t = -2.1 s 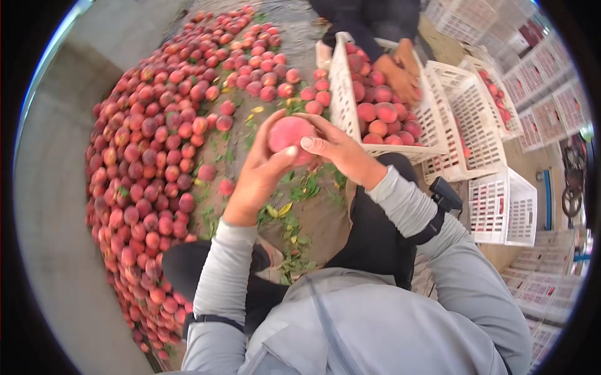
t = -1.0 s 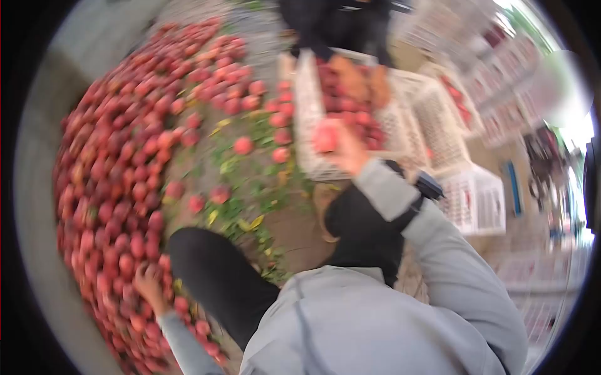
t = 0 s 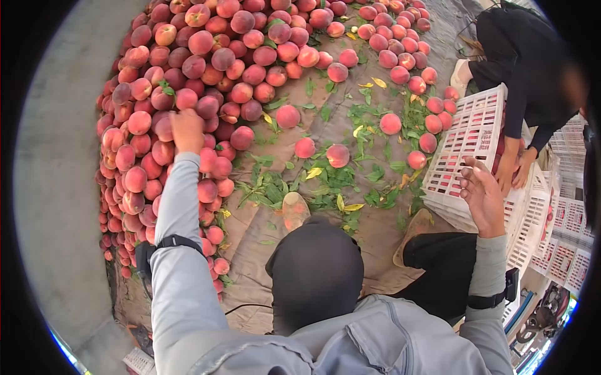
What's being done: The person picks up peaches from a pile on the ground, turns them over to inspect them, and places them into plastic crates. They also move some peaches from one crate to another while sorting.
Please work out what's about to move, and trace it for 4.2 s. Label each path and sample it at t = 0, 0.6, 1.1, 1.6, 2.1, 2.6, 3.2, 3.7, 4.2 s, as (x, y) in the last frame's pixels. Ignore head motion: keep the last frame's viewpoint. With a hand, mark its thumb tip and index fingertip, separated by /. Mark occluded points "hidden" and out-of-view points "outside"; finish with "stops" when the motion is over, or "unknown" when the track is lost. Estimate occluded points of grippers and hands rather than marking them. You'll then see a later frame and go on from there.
dark red peach: (167, 128) (267, 166) (504, 269) (525, 215) (513, 219) hidden hidden hidden hidden
orange-red peach: hidden hidden hidden (277, 293) (251, 281) (183, 238) (287, 184) (285, 160) (286, 159)
small red peach: hidden hidden hidden (408, 209) (408, 209) (408, 209) (406, 198) (337, 135) hidden
large red peach: (242, 138) (242, 138) (242, 138) (242, 138) (242, 138) (242, 138) (242, 138) (242, 138) (264, 148)
left hand: (199, 128)/(191, 119) (274, 170)/(255, 141) (466, 245)/(487, 173) (253, 276)/(231, 267) (274, 285)/(266, 281) (189, 240)/(181, 217) (294, 190)/(288, 178) (287, 172)/(289, 156) (268, 156)/(262, 140)
right hand: (478, 169)/(467, 160) (470, 186)/(459, 175) (489, 219)/(462, 198) (534, 195)/(522, 180) (525, 202)/(513, 195) (474, 204)/(469, 195) (395, 202)/(410, 185) (333, 136)/(333, 119) (294, 124)/(285, 107)

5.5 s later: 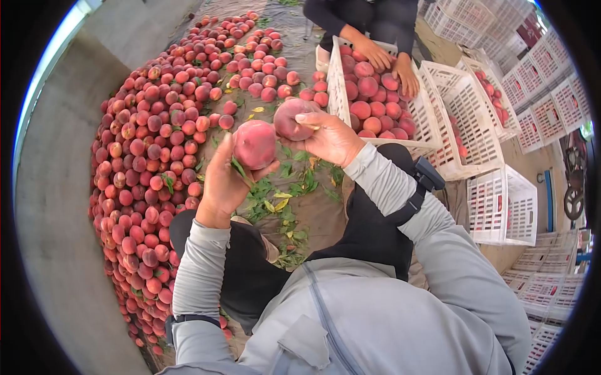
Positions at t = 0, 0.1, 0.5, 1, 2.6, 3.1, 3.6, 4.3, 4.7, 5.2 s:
large dusky peach: (295, 119) (302, 118) (342, 89) (354, 100) (364, 119) hidden hidden hidden hidden hidden
large red peach: (254, 144) (260, 143) (287, 138) (279, 142) (266, 145) (312, 161) hidden hidden hidden hidden
large pink peach: hidden hidden hidden hidden hidden hidden hidden hidden (174, 239) (194, 239)
left hand: (221, 133)/(254, 126) (240, 136)/(260, 128) (284, 138)/(288, 118) (269, 136)/(285, 133) (254, 140)/(271, 134) (307, 159)/(315, 142) (200, 148)/(195, 128) (204, 259)/(189, 254) (185, 232)/(167, 236) (199, 231)/(192, 236)
right hand: (301, 118)/(287, 103) (304, 125)/(293, 104) (350, 100)/(340, 68) (355, 106)/(351, 90) (338, 117)/(336, 120) (328, 178)/(313, 155) (499, 172)/(496, 161) (254, 133)/(254, 127) (235, 154)/(236, 150) (234, 159)/(236, 155)

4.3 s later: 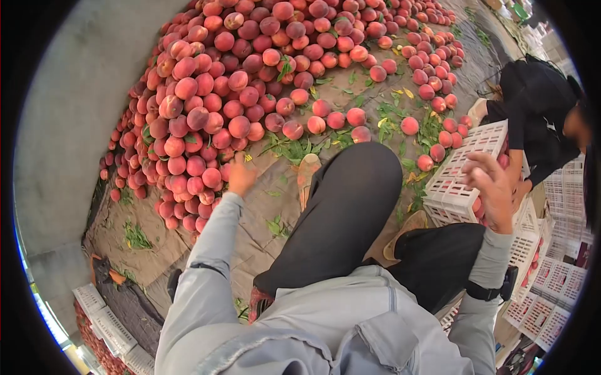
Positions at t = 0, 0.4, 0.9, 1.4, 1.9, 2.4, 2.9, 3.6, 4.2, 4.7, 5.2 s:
large pink peach: hidden (241, 124) (263, 141) (435, 117) (445, 131) (440, 132) (442, 133) (449, 137) (458, 170) (494, 178) hidden
pink-red peach: hidden hidden hidden hidden hidden (207, 80) (210, 82) (273, 108) (448, 118) (517, 154) (492, 210)
left hand: (255, 168)/(243, 150) (259, 127)/(236, 114) (276, 140)/(262, 137) (368, 107)/(369, 99) (206, 91)/(197, 73) (214, 87)/(193, 81) (217, 86)/(193, 82) (279, 118)/(261, 100) (447, 151)/(450, 93) (426, 153)/(437, 116) (264, 269)/(247, 257)
right hand: (479, 167)/(472, 153) (424, 141)/(420, 134) (420, 144)/(416, 138) (431, 120)/(437, 99) (456, 122)/(442, 118) (449, 123)/(439, 119) (449, 124)/(442, 117) (461, 130)/(447, 124) (474, 142)/(453, 133) (520, 167)/(508, 149) (512, 209)/(504, 211)

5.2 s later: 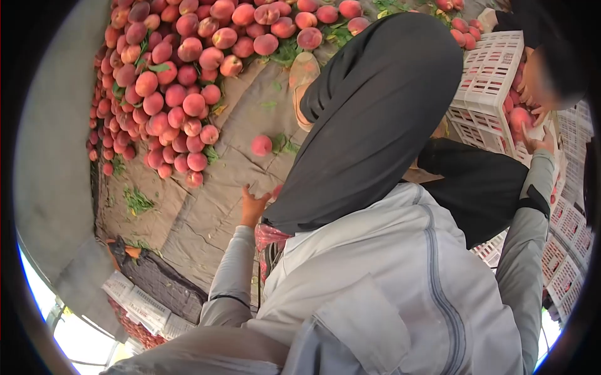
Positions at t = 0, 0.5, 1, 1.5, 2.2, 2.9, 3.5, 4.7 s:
large crimson peach: hidden hidden (169, 94) (188, 91) outside (462, 6) (471, 7) (471, 8)
left hand: (270, 194)/(249, 184) (272, 148)/(256, 128) (188, 92)/(176, 83) (199, 88)/(175, 84) outside (278, 185)/(273, 167) (238, 115)/(219, 111) (204, 57)/(196, 35)
right hand: (541, 123)/(532, 125) (532, 89)/(530, 87) (519, 67)/(515, 66) (505, 44)/(500, 40) outside outside outside outside

